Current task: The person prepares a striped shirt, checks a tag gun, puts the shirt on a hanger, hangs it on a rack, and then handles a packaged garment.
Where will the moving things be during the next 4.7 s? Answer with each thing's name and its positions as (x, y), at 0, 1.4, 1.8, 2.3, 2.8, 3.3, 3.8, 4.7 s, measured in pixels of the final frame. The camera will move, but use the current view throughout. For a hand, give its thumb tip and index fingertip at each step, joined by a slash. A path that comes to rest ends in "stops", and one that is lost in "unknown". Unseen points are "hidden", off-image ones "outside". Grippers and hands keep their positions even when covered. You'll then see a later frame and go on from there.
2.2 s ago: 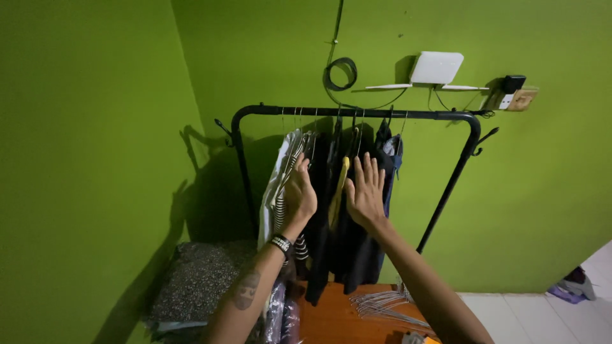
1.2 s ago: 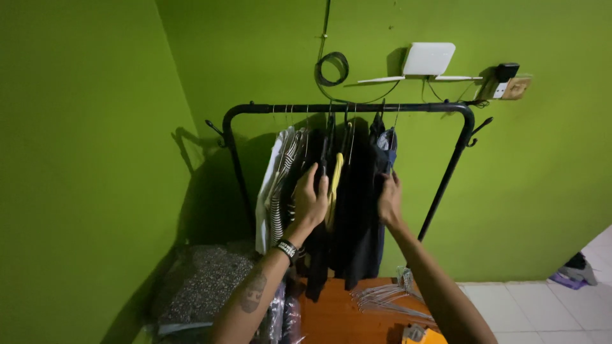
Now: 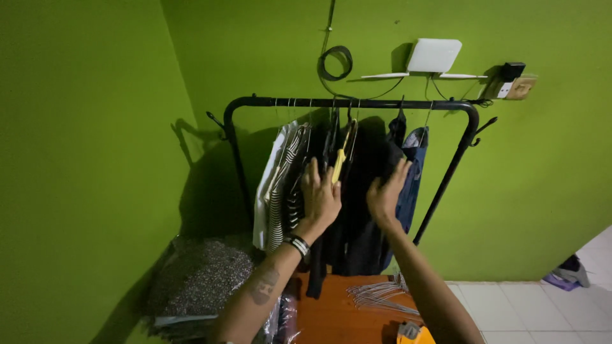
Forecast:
blue denim garment on hanger: (409, 191) (397, 184) stops
black garment on hanger: (375, 205) (361, 211) (354, 211) (353, 210) (353, 208) (361, 195) stops
dark gray garment on hanger: (326, 158) (323, 153) (318, 156) (323, 153) (322, 151) (317, 180) stops
left hand: (337, 182)/(332, 165) (332, 176)/(334, 161) (306, 167)/(301, 151) (310, 169)/(310, 151) (327, 165)/(316, 145) (335, 176)/(324, 152) (371, 244)/(368, 206) (326, 243)/(329, 248)
right hand: (385, 179)/(404, 160) (367, 183)/(374, 167) (366, 185)/(374, 168) (361, 187)/(371, 167) (364, 183)/(374, 162) (357, 186)/(366, 164) (369, 218)/(352, 194) (379, 234)/(375, 236)

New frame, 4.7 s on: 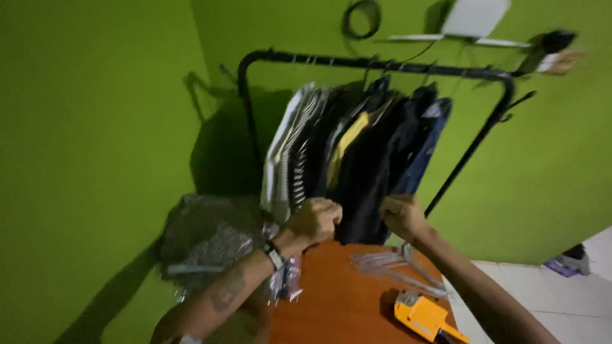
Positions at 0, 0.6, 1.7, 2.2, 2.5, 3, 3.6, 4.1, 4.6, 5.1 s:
black and white floral shirt: (212, 232) (212, 232) (216, 234) (207, 246) (214, 243) (319, 252) (350, 271) (354, 297) (348, 306) (349, 295)
clear plastic garment bag: (212, 232) (212, 232) (217, 236) (209, 247) (214, 243) (320, 256) (350, 274) (354, 302) (348, 312) (349, 301)
left hand: (334, 213)/(337, 218) (237, 214)/(234, 212) (189, 251)/(177, 258) (154, 245)/(147, 246) (152, 228)/(137, 231) (272, 215)/(264, 206) (316, 231)/(315, 211) (320, 265)/(319, 250) (319, 280)/(312, 264) (319, 272)/(315, 258)
right hand: (391, 211)/(386, 212) (272, 227)/(269, 223) (231, 199)/(238, 197) (220, 204)/(231, 201) (247, 218)/(244, 202) (371, 233)/(366, 226) (405, 250)/(392, 243) (397, 272)/(386, 266) (381, 282)/(372, 274) (372, 292)/(377, 285)

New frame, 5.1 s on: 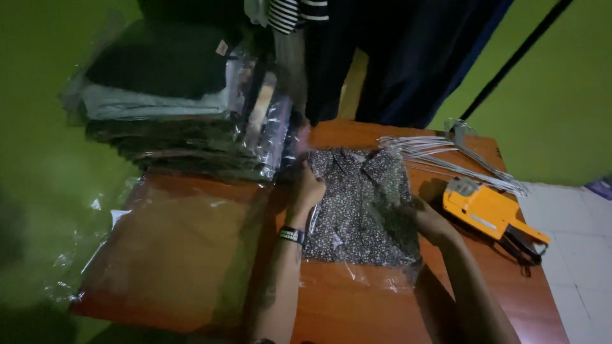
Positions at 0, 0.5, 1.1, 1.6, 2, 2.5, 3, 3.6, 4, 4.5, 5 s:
black and white floral shirt: (361, 207) (369, 211) (382, 226) (380, 225) (382, 234) (384, 228) (381, 220) (377, 227) (414, 253) (436, 272) (436, 274)
clear plastic garment bag: (361, 216) (371, 218) (385, 231) (385, 232) (385, 236) (387, 232) (380, 224) (372, 223) (387, 226) (382, 222) (365, 211)
left hand: (319, 174)/(315, 156) (359, 165)/(344, 138) (350, 167)/(342, 162) (354, 166)/(345, 165) (350, 172)/(341, 166) (353, 167)/(347, 155) (344, 161)/(342, 154) (339, 150)/(331, 156) (338, 147)/(337, 149) (337, 139)/(336, 139) (334, 129)/(333, 127)
right hand: (397, 205)/(402, 197) (417, 232)/(423, 205) (452, 229)/(456, 197) (475, 237)/(469, 222) (494, 235)/(490, 226) (483, 269)/(472, 257) (458, 259)/(446, 248) (444, 253)/(435, 239) (472, 282)/(479, 257) (505, 303)/(511, 275) (485, 301)/(494, 276)

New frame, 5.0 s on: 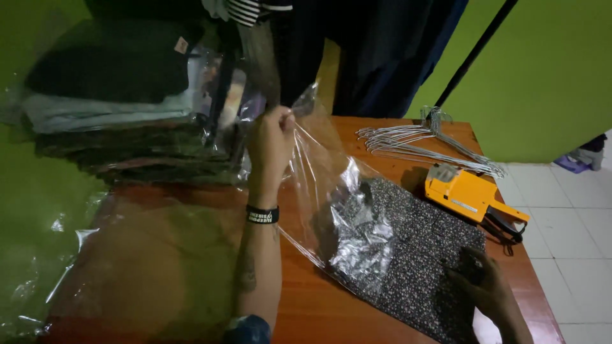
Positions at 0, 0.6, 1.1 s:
clear plastic garment bag: (330, 199) (295, 146) (271, 122)
left hand: (293, 118)/(292, 116) (252, 60)/(245, 60) (202, 69)/(201, 67)
right hand: (453, 277)/(460, 252) (379, 237)/(378, 213) (353, 188)/(350, 183)

